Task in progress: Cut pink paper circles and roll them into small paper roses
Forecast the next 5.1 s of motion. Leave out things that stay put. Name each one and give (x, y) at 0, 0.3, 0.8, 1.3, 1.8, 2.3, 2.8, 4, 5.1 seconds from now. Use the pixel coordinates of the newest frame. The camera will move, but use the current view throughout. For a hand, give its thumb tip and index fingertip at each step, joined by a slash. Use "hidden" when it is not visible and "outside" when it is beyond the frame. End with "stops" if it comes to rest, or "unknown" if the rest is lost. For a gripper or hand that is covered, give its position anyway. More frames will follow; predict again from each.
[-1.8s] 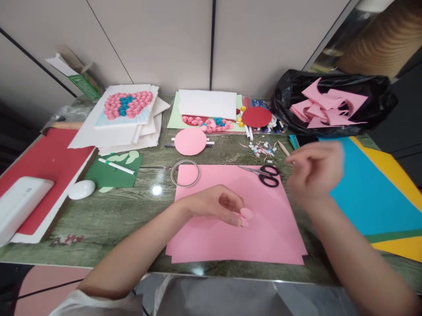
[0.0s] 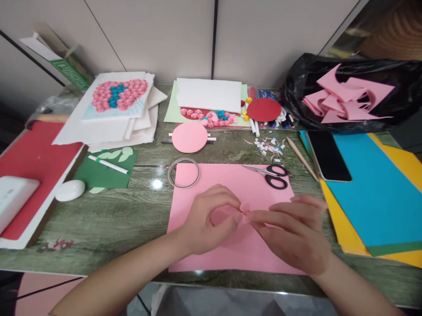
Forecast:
small pink paper rose: (243, 212) (244, 213) (245, 218) (245, 219) (244, 219) (245, 217) (242, 208) (244, 208) (238, 199)
left hand: (242, 216)/(246, 216) (243, 213)/(246, 218) (241, 215)/(247, 221) (240, 218)/(247, 221) (239, 219)/(245, 223) (240, 218)/(247, 222) (245, 209)/(242, 218) (245, 213)/(244, 216) (242, 201)/(239, 205)
right hand: (256, 222)/(259, 236) (255, 216)/(254, 227) (252, 220)/(251, 220) (248, 222)/(252, 219) (246, 224)/(254, 212) (243, 221)/(245, 201) (242, 210)/(238, 197) (247, 210)/(241, 203) (305, 165)/(312, 164)

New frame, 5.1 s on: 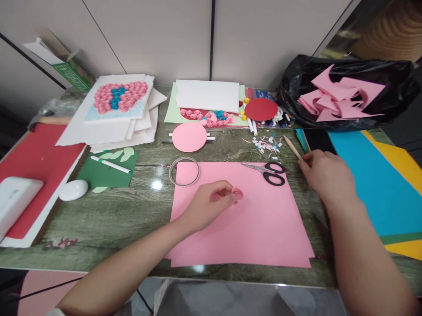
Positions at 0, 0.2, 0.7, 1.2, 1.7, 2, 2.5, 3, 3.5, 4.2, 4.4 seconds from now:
small pink paper rose: (237, 194) (237, 193) (229, 182) (231, 184) (232, 184) (232, 184) (234, 187) (236, 190) (231, 178) (228, 181) (228, 181)
pointed wooden stick: (299, 156) (300, 157) (304, 164) (291, 221) (287, 227) (282, 228) (275, 240) (277, 245) (274, 224) (272, 237) (271, 238)
left hand: (241, 196)/(238, 200) (238, 196)/(237, 199) (231, 183)/(229, 190) (233, 186)/(233, 190) (233, 187)/(235, 191) (233, 187)/(234, 190) (234, 190)/(236, 191) (237, 192)/(238, 194) (231, 186)/(236, 178) (230, 185)/(235, 181) (228, 184)/(234, 180)
right hand: (302, 162)/(309, 161) (304, 162)/(309, 165) (305, 167)/(310, 162) (281, 226)/(280, 229) (277, 232)/(277, 237) (273, 233)/(267, 230) (263, 235)/(266, 242) (266, 239)/(265, 246) (264, 226)/(263, 228) (264, 237)/(265, 246) (264, 238)/(264, 247)

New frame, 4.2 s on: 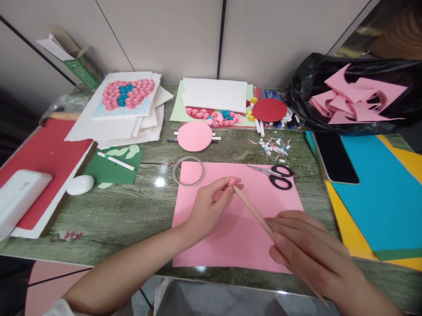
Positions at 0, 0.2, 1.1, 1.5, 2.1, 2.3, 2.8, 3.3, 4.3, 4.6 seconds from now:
small pink paper rose: (233, 183) (233, 183) (239, 191) (234, 186) (235, 190) (238, 193) (245, 209) (242, 208) (245, 196) (244, 198)
pointed wooden stick: (281, 246) (280, 247) (281, 253) (267, 248) (322, 175) (305, 160) (303, 166) stops
left hand: (235, 187)/(241, 183) (233, 187)/(240, 182) (240, 196)/(248, 191) (236, 189)/(241, 186) (238, 189)/(243, 191) (240, 192)/(246, 195) (251, 212)/(255, 219) (248, 218)/(256, 219) (246, 197)/(254, 207) (244, 200)/(250, 208)
right hand: (271, 245)/(271, 254) (271, 246)/(270, 254) (272, 244)/(281, 263) (264, 239)/(254, 237) (304, 180)/(293, 172) (317, 172)/(295, 160) (246, 209)/(238, 190) (242, 207)/(230, 200) (248, 193)/(234, 192) (244, 198)/(234, 196)

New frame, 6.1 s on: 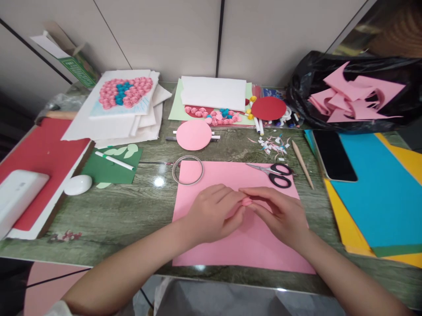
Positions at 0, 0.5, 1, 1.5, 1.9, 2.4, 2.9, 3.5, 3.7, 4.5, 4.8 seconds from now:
left hand: (242, 208)/(247, 203) (243, 203)/(247, 199) (245, 205)/(246, 200) (246, 207)/(242, 212) (245, 210)/(241, 218) (245, 205)/(239, 215) (248, 206)/(243, 218) (246, 202)/(244, 205) (246, 205)/(244, 212) (246, 212)/(239, 217) (247, 207)/(244, 213)
right hand: (249, 205)/(242, 193) (249, 204)/(246, 197) (249, 204)/(246, 200) (246, 208)/(245, 210) (245, 207)/(252, 218) (244, 204)/(249, 214) (245, 207)/(250, 218) (244, 200)/(249, 209) (243, 203)/(248, 212) (244, 209)/(250, 217) (246, 205)/(252, 213)

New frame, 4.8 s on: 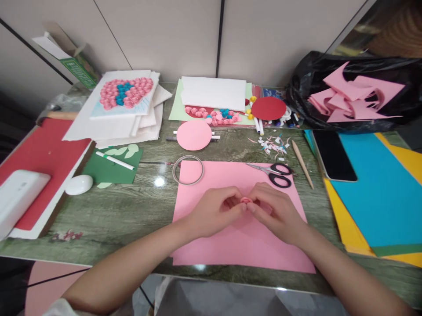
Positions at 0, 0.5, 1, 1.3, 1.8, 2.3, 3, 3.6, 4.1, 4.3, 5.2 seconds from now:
small pink paper rose: (246, 202) (245, 204) (245, 208) (247, 202) (246, 203) (246, 205) (245, 204) (244, 210) (244, 203) (243, 207) (245, 204)
left hand: (247, 206)/(245, 212) (247, 207)/(242, 212) (244, 215)/(241, 216) (249, 206)/(248, 210) (248, 207)/(245, 214) (245, 211)/(244, 214) (247, 207)/(243, 214) (242, 216)/(237, 220) (247, 204)/(241, 214) (246, 210)/(237, 218) (246, 207)/(241, 215)

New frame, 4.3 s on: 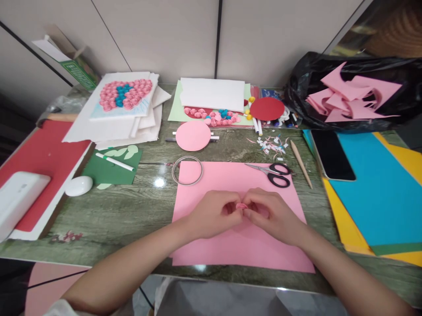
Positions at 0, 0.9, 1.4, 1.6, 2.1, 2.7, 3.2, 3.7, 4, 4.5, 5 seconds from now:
small pink paper rose: (241, 207) (243, 204) (245, 206) (246, 205) (245, 202) (246, 206) (247, 202) (246, 210) (246, 203) (246, 201) (247, 198)
left hand: (245, 210)/(235, 218) (244, 207)/(240, 215) (250, 208)/(243, 217) (251, 208)/(244, 216) (248, 202)/(244, 207) (250, 206)/(244, 208) (251, 208)/(244, 206) (254, 216)/(242, 213) (249, 209)/(242, 206) (248, 205)/(243, 205) (250, 205)/(243, 202)
right hand: (241, 207)/(248, 216) (242, 205)/(249, 214) (244, 207)/(252, 216) (245, 208)/(251, 216) (245, 204)/(249, 213) (245, 203)/(249, 214) (248, 200)/(250, 209) (246, 202)/(250, 216) (243, 203)/(247, 210) (244, 202)/(248, 209) (244, 202)/(248, 206)

